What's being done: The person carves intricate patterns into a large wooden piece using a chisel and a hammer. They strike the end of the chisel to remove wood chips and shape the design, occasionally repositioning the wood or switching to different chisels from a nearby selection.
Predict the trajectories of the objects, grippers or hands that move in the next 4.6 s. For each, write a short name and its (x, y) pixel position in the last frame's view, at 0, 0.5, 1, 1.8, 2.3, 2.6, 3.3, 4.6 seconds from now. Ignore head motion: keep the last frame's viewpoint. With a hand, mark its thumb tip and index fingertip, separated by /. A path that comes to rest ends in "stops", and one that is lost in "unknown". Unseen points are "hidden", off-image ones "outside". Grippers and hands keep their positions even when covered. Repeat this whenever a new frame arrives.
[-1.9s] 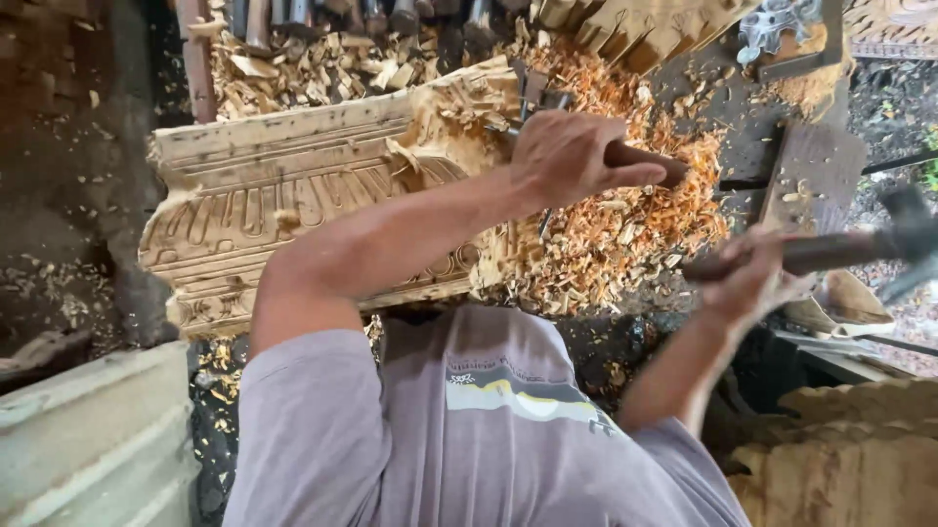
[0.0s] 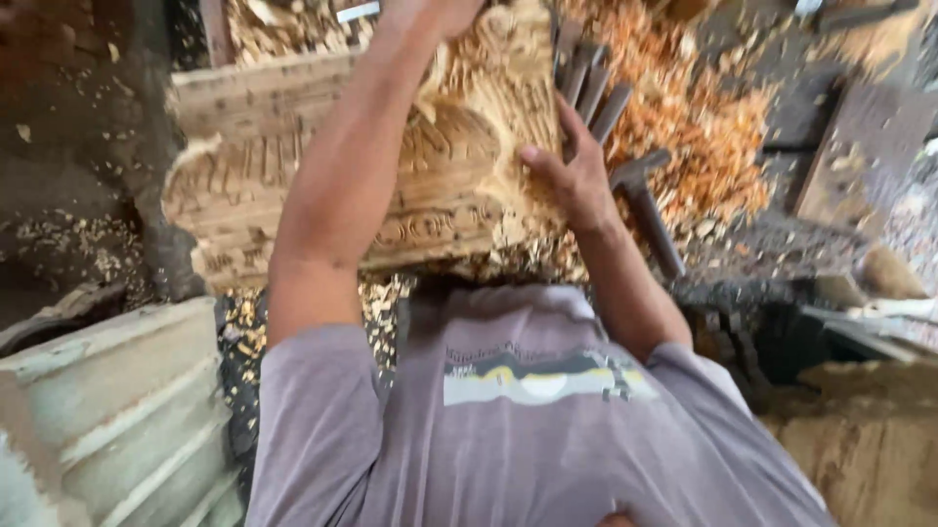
large carved wooden block: (366, 158) (368, 151) (343, 189) (349, 178) stops
wooden-handled chisel: hidden hidden hidden (257, 191) (317, 167) (322, 151) (293, 142) (339, 180)
claw hammer: (645, 208) (645, 208) (645, 208) (620, 215) (646, 231) stops
right hand: (522, 154)/(552, 91) (526, 155)/(538, 95) (551, 273)/(539, 242) (606, 237)/(632, 224) (620, 352)/(618, 335) outside outside (586, 322)/(593, 311)

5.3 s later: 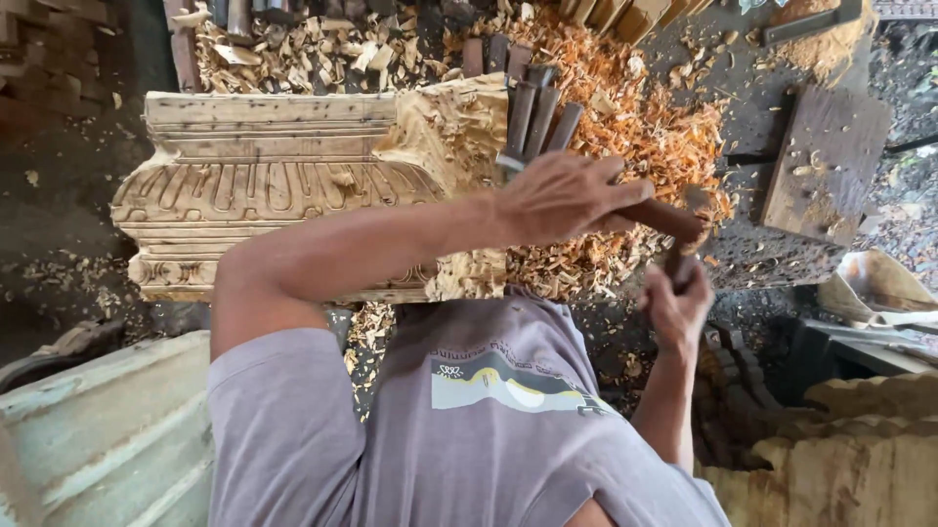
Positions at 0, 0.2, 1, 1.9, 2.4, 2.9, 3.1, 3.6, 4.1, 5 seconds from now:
wooden-handled chisel: (608, 198) (605, 167) (586, 134) (587, 144) (428, 14) (542, 178) (596, 156) (613, 111) (620, 99) (570, 75)
claw hammer: (684, 249) (836, 306) (776, 216) (678, 200) (688, 217) (691, 228) (742, 230) (778, 188) (882, 201) (683, 179)
left hand: (634, 229)/(635, 189) (633, 206)/(622, 168) (625, 166)/(591, 141) (629, 171)/(599, 149) (511, 38)/(488, 43) (567, 193)/(574, 166) (629, 190)/(622, 157) (660, 131)/(632, 109) (664, 124)/(633, 107) (592, 74)/(570, 75)
right hand: (656, 270)/(671, 263) (785, 295)/(817, 288) (726, 219)/(743, 210) (659, 215)/(695, 192) (634, 221)/(648, 222) (656, 214)/(678, 209) (701, 230)/(738, 217) (726, 208)/(773, 175) (790, 163)/(813, 155) (632, 197)/(654, 183)

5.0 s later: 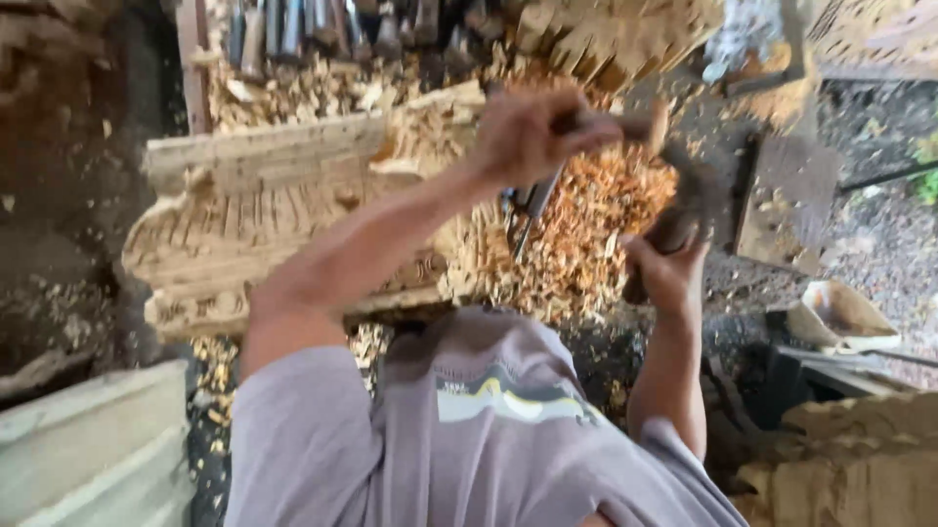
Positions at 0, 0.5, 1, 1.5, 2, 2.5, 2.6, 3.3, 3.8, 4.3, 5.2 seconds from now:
large carved wooden block: (319, 212) (368, 193) (370, 186) (361, 208) (326, 215) stops
wooden-handled chisel: (572, 124) (366, 80) (359, 94) (377, 112) (413, 128) (615, 242) (614, 210) (616, 162) (588, 146) (571, 147) (571, 114)
claw hammer: (674, 220) (597, 213) (554, 209) (634, 257) (655, 259) (677, 274) (725, 292) (838, 280) (661, 214) (740, 240) (660, 207)
left hand: (593, 125)/(571, 124) (399, 74)/(366, 76) (397, 95)/(366, 85) (399, 119)/(369, 103) (452, 159)/(420, 131) (640, 267)/(639, 236) (645, 253)/(630, 218) (657, 187)/(625, 170) (632, 172)/(594, 158) (621, 166)/(585, 152) (597, 98)/(573, 115)
right hand: (626, 234)/(645, 221) (565, 226)/(566, 206) (525, 230)/(526, 200) (597, 266)/(605, 258) (622, 255)/(631, 264) (645, 268)/(669, 262) (683, 281)/(713, 274) (770, 240)/(820, 236) (636, 223)/(652, 209) (689, 230)/(713, 221) (628, 226)/(650, 210)

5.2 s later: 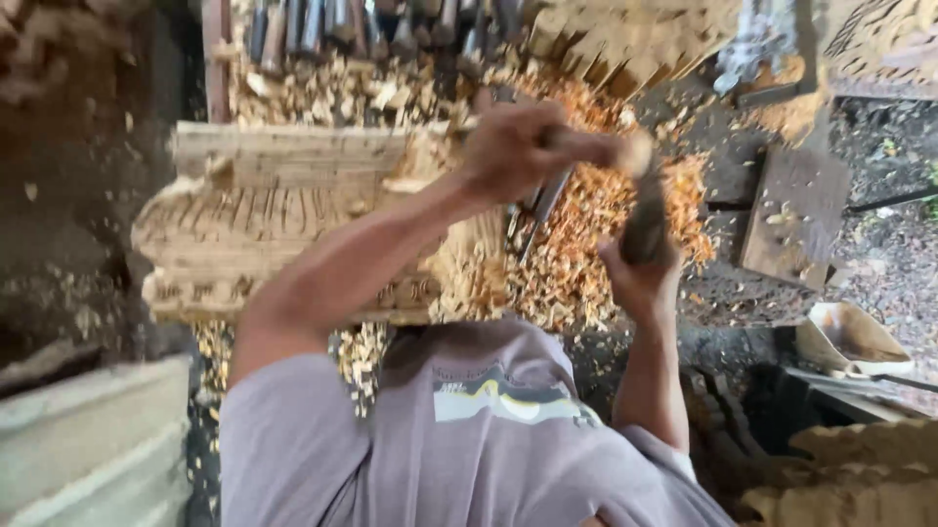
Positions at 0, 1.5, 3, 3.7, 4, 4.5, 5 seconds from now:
wooden-handled chisel: (554, 141) (585, 159) (558, 150) (543, 225) (560, 244) (573, 194) (570, 169)
claw hammer: (645, 227) (694, 211) (742, 222) (661, 277) (732, 346) (705, 277) (831, 285)
left hand: (578, 127)/(556, 141) (632, 180)/(597, 162) (609, 163)/(565, 150) (564, 242)/(564, 221) (592, 291)/(564, 259) (614, 224)/(586, 200) (618, 201)/(582, 181)
right hand: (614, 246)/(635, 230) (684, 240)/(713, 222) (646, 210)/(665, 204) (631, 285)/(646, 278) (673, 317)/(703, 312) (670, 275)/(693, 268) (758, 255)/(767, 265)

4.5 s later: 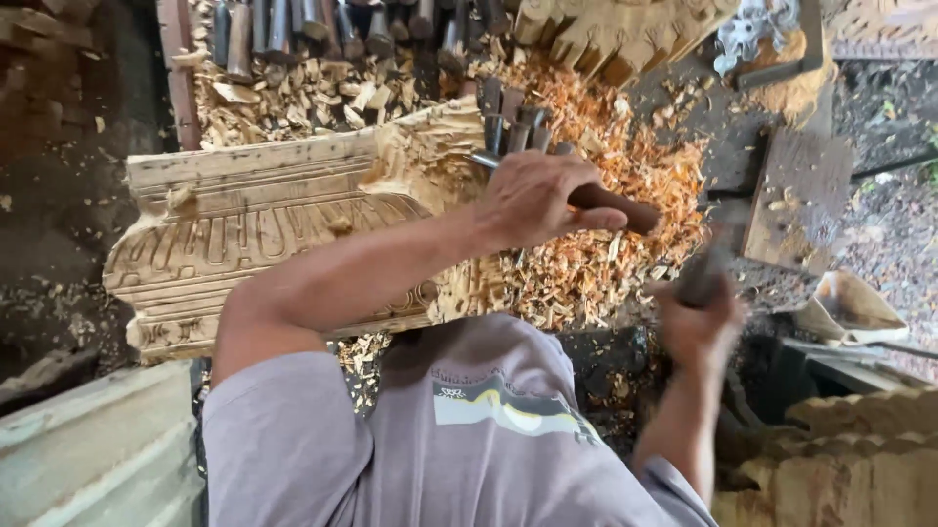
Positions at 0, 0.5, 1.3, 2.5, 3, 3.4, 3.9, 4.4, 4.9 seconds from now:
large carved wooden block: (308, 234) (308, 234) (308, 234) (307, 255) (320, 212) (326, 205) (331, 206) (327, 218) (332, 216)
wooden-handled chisel: (572, 192) (568, 166) (544, 156) (288, 35) (285, 99) (290, 93) (288, 93) (311, 89) (309, 90)
claw hammer: (703, 275) (831, 285) (697, 240) (549, 221) (541, 195) (536, 193) (535, 191) (533, 232) (533, 230)
left hand: (614, 224)/(585, 198) (618, 200)/(580, 179) (589, 145)/(562, 162) (285, 11)/(320, 31) (301, 50)/(292, 84) (306, 47)/(298, 86) (310, 48)/(299, 81) (331, 53)/(323, 57) (337, 54)/(326, 51)
right hand: (668, 274)/(691, 266) (758, 254)/(767, 264) (696, 215)/(691, 224) (512, 246)/(526, 223) (503, 232)/(514, 172) (494, 234)/(514, 168) (494, 230)/(515, 165) (493, 255)/(518, 202) (495, 253)/(520, 202)

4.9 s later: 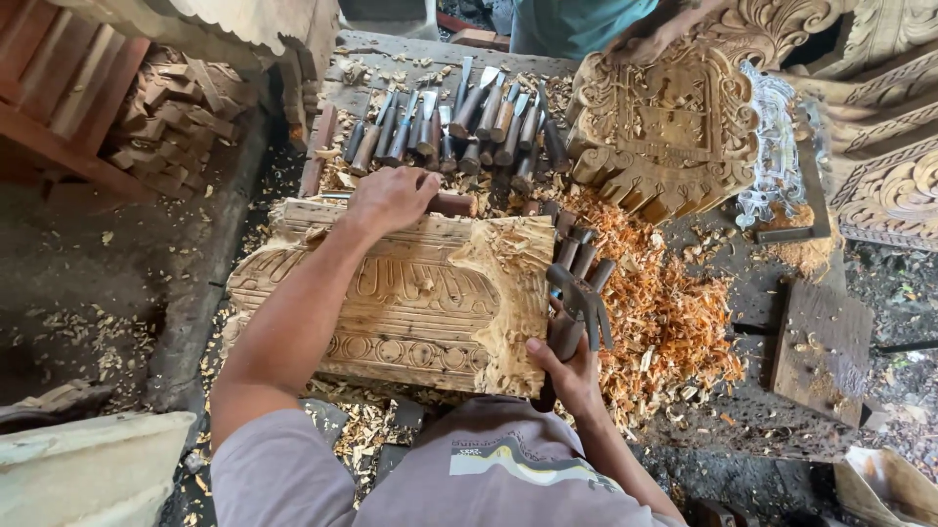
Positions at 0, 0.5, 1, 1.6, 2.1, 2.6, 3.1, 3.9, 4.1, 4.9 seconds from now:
large carved wooden block: (393, 297) (387, 302) (391, 312) (381, 309) (389, 329) (403, 341) stops
wooden-handled chisel: (403, 201) (396, 199) (191, 251) (204, 314) (223, 313) (333, 293) (473, 232) (598, 372) (605, 363) (586, 351)
claw hammer: (566, 331) (563, 329) (568, 338) (581, 326) (582, 373) (585, 371) (687, 402) (721, 441) outside (801, 524)
left hand: (433, 179)/(420, 178) (426, 173)/(408, 191) (227, 238)/(215, 245) (205, 304)/(223, 305) (216, 309)/(231, 308) (364, 293)/(336, 271) (510, 261)/(492, 237) (630, 419)/(608, 382) (633, 410)/(600, 380) (620, 405)/(582, 369)
right hand: (532, 344)/(554, 308) (529, 346)/(552, 303) (535, 357)/(554, 310) (549, 346)/(562, 292) (554, 396)/(567, 340) (560, 394)/(571, 352) (643, 377)/(650, 376) (708, 431)/(695, 420) (770, 487)/(778, 477) (715, 443)/(729, 439)

